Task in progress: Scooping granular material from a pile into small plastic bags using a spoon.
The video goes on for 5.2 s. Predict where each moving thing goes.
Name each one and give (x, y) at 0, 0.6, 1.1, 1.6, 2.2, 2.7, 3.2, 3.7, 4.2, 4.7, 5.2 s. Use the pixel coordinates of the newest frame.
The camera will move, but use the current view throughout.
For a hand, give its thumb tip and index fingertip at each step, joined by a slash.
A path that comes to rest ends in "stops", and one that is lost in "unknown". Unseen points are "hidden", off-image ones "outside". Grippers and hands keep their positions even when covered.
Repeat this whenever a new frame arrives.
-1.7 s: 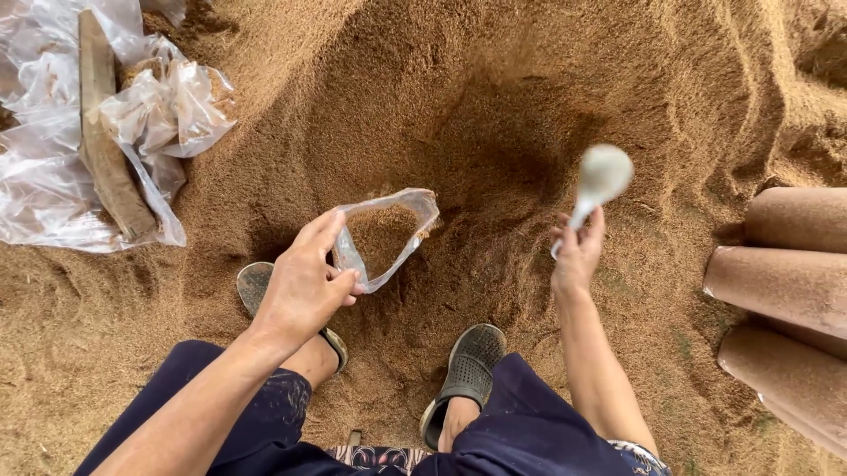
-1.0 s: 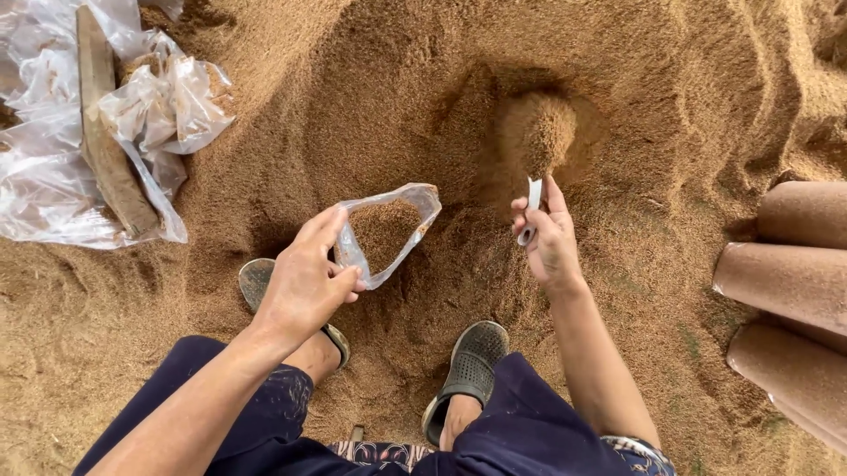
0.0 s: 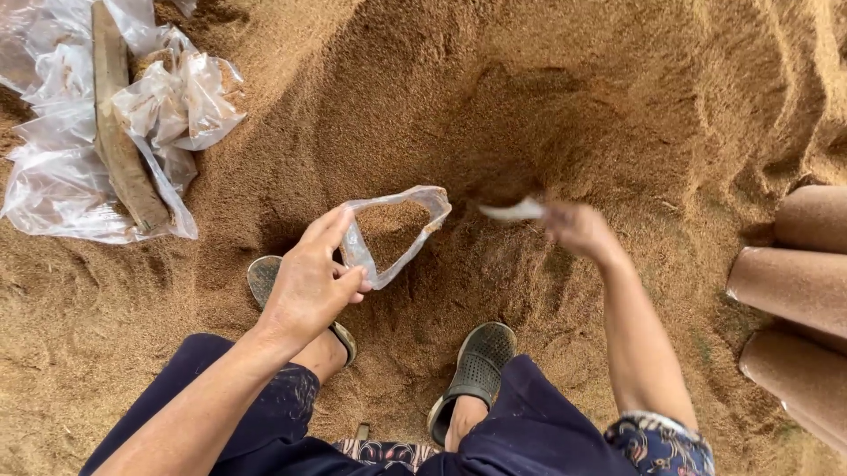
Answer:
white plastic spoon: (516, 210) (498, 183) (504, 225) (598, 146) (427, 256) (479, 231) (560, 136) (458, 186) (561, 182) (519, 176) (590, 155)
right hand: (554, 230)/(542, 215) (514, 204)/(504, 188) (540, 237)/(541, 232) (602, 156)/(601, 145) (470, 234)/(464, 241) (521, 231)/(513, 226) (567, 150)/(565, 134) (506, 207)/(501, 199) (575, 197)/(569, 182) (534, 198)/(532, 180) (581, 201)/(591, 182)

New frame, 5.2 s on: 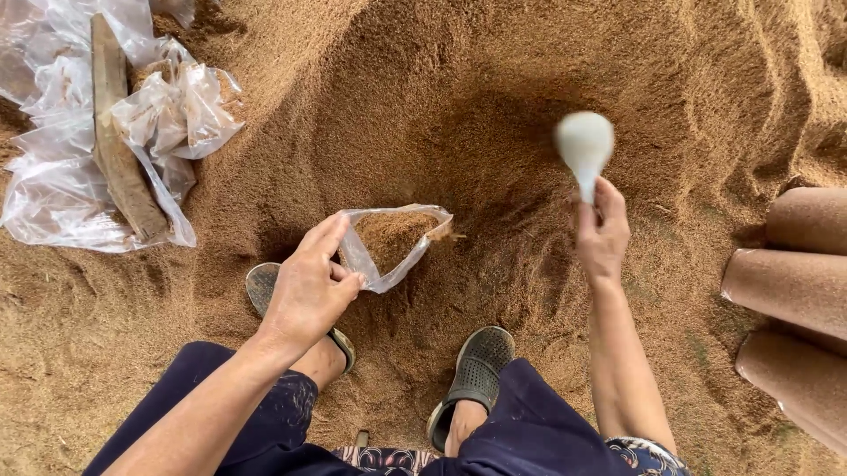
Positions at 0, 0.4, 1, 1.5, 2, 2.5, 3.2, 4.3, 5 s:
white plastic spoon: (585, 155) (559, 223) (619, 130) (418, 250) (449, 265) (507, 124) (485, 229) (407, 176) (410, 203)
left hand: (351, 280)/(340, 219) (351, 279)/(338, 218) (351, 283)/(345, 216) (349, 284)/(339, 223) (324, 286)/(333, 217) (329, 285)/(335, 218) (335, 282)/(338, 217) (333, 282)/(338, 218) (353, 256)/(380, 258)
right hand: (578, 200)/(587, 181) (591, 231)/(586, 221) (625, 143)/(624, 119) (474, 229)/(458, 236) (480, 251)/(476, 251) (514, 130)/(505, 113) (523, 233)/(518, 223) (450, 209)/(453, 193) (457, 247)/(449, 237)

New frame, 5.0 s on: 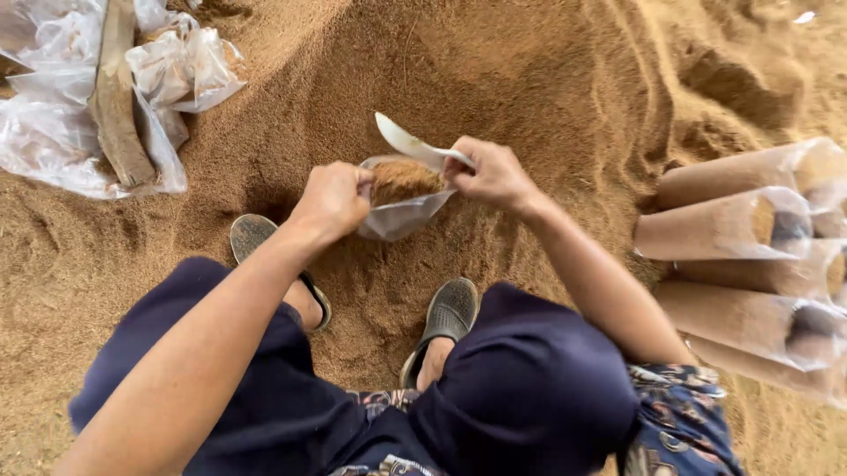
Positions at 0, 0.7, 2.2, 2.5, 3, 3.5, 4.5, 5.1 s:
white plastic spoon: (416, 145) (487, 195) (502, 188) (495, 202) (487, 227) (485, 216) (527, 198) (506, 196)
clear plastic bag with brown granules: (402, 196) (454, 247) (468, 257) (466, 264) (461, 273) (465, 271) (481, 254) (479, 257)
left hand: (360, 196)/(382, 200) (414, 266)/(435, 259) (439, 265)/(436, 263) (434, 273)/(431, 270) (443, 258)/(431, 249) (429, 262)/(424, 264) (446, 260)/(441, 259) (441, 273)/(436, 269)
right hand: (451, 182)/(445, 175) (497, 228)/(499, 228) (505, 243)/(508, 247) (502, 242)/(507, 245) (494, 269)/(504, 270) (499, 255)/(502, 252) (529, 251)/(533, 256) (521, 256)/(522, 258)

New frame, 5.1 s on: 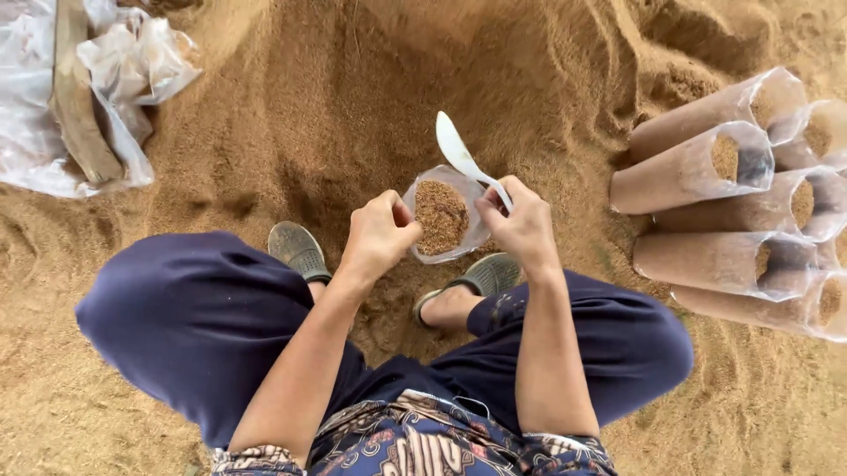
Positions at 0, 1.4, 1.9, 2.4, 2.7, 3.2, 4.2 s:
white plastic spoon: (462, 155) (462, 170) (472, 179) (467, 176) (473, 156) (497, 167) (469, 115)
clear plastic bag with brown granules: (445, 216) (442, 224) (440, 226) (448, 230) (454, 228) (443, 235) (443, 186)
left hand: (412, 236)/(408, 234) (407, 236)/(404, 236) (419, 204)/(404, 187) (410, 235)/(407, 233) (417, 234)/(413, 231) (424, 222)/(396, 204) (404, 176)/(401, 178)
right hand: (482, 209)/(483, 211) (480, 213)/(484, 215) (473, 220)/(489, 225) (484, 219)/(491, 217) (489, 212)/(491, 208) (491, 210)/(509, 221) (487, 164)/(495, 165)

